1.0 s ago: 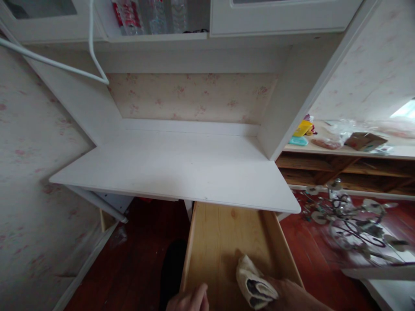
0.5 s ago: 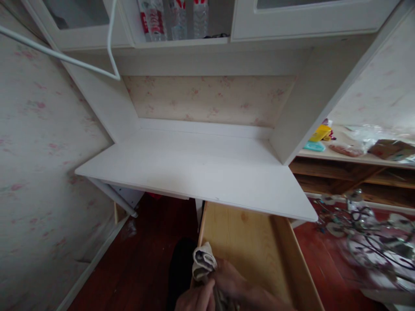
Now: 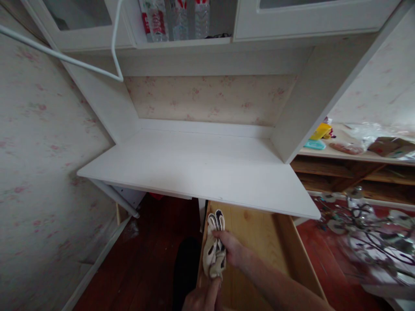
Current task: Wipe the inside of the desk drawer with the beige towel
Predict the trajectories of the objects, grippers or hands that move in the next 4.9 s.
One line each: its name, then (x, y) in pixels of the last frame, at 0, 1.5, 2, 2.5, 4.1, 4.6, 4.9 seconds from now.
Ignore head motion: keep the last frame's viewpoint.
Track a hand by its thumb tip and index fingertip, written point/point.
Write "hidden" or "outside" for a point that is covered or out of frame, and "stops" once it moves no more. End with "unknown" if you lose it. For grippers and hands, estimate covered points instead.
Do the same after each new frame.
beige patterned towel: (215, 244) hidden (266, 244) (268, 290) (214, 225) (221, 299) (261, 303)
left hand: (212, 291)/(218, 279) (214, 286)/(221, 279) (219, 287)/(223, 282) (220, 287)/(225, 281) (203, 285)/(209, 279) (211, 284)/(215, 278) (229, 288)/(232, 287)

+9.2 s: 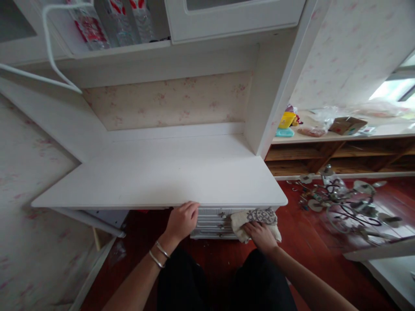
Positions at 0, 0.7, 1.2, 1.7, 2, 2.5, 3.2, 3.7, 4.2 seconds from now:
beige patterned towel: (255, 225) (194, 224) (216, 222) (258, 222) (244, 228) (197, 224) (250, 222) (240, 227) (198, 223)
left hand: (195, 206)/(200, 204) (180, 182)/(178, 177) stops
right hand: (251, 230)/(244, 228) (190, 232)/(186, 229) (212, 225)/(207, 223) (255, 228)/(245, 225) (242, 231)/(232, 228) (198, 230)/(187, 224) (253, 229)/(236, 221) (240, 233)/(229, 229) (201, 227)/(189, 220)

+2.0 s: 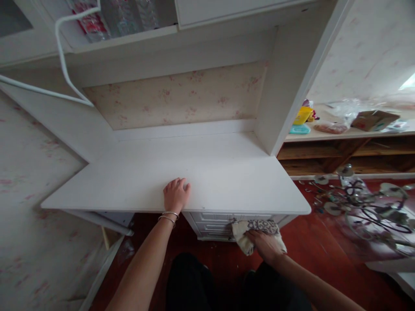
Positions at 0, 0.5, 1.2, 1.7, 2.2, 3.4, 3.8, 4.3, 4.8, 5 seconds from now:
beige patterned towel: (257, 235) (206, 230) (265, 230) (253, 234) (208, 229) (205, 230) (209, 245) (215, 176) stops
right hand: (257, 240)/(244, 236) (208, 237)/(196, 230) (269, 240)/(249, 229) (254, 242)/(241, 236) (211, 235)/(198, 227) (212, 243)/(196, 229) (215, 232)/(203, 217) (211, 192)/(205, 179) (271, 174)/(273, 169) (294, 185)/(297, 190)

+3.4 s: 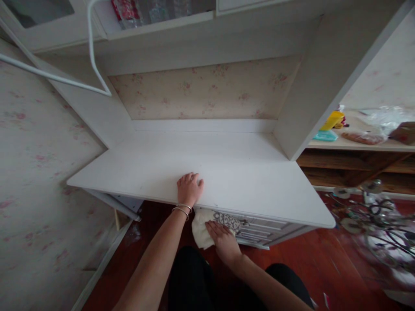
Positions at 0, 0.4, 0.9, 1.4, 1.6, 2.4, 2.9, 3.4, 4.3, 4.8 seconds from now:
beige patterned towel: (214, 227) (222, 243) (230, 175) stops
right hand: (221, 241)/(206, 225) (232, 232)/(219, 214) (226, 191)/(220, 177) (294, 180)/(296, 174) (318, 194)/(319, 200) (322, 197)/(318, 203) stops

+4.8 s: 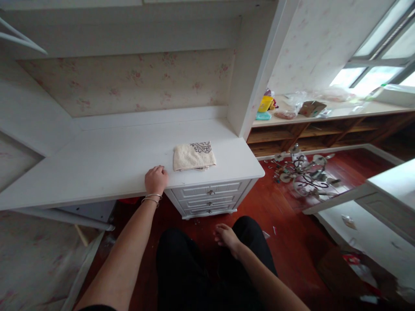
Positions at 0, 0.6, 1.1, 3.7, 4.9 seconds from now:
beige patterned towel: (194, 155) (194, 155) (194, 155) (222, 178) (201, 201)
wooden desk drawer with white front: (210, 190) (210, 190) (210, 191) hidden (224, 237)
left hand: (163, 171)/(165, 168) (166, 171)/(165, 169) (165, 172)/(165, 169) (224, 185)/(226, 182) (198, 214)/(207, 199)
right hand: (217, 227)/(217, 227) (211, 190)/(211, 189) (210, 196)/(208, 192) unknown

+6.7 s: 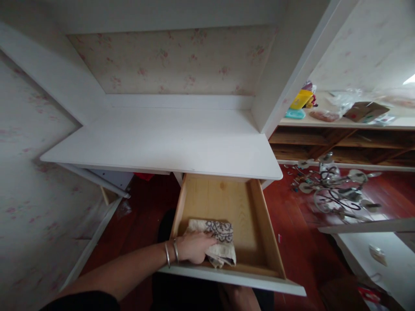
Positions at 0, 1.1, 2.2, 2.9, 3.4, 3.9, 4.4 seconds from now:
beige patterned towel: (211, 241) (230, 198) (206, 227) (208, 191) (214, 192) (236, 195) (236, 231)
left hand: (203, 256)/(215, 249) (245, 219)/(241, 200) (221, 246)/(224, 223) (218, 197)/(223, 186) (226, 202)/(227, 188) (253, 213)/(252, 193) (254, 258)/(257, 234)
right hand: (226, 291)/(215, 282) (225, 290)/(217, 287) (224, 286)/(217, 284) (225, 285)/(215, 284) (224, 286)/(211, 279) (225, 285)/(214, 283) (223, 282)/(213, 275)

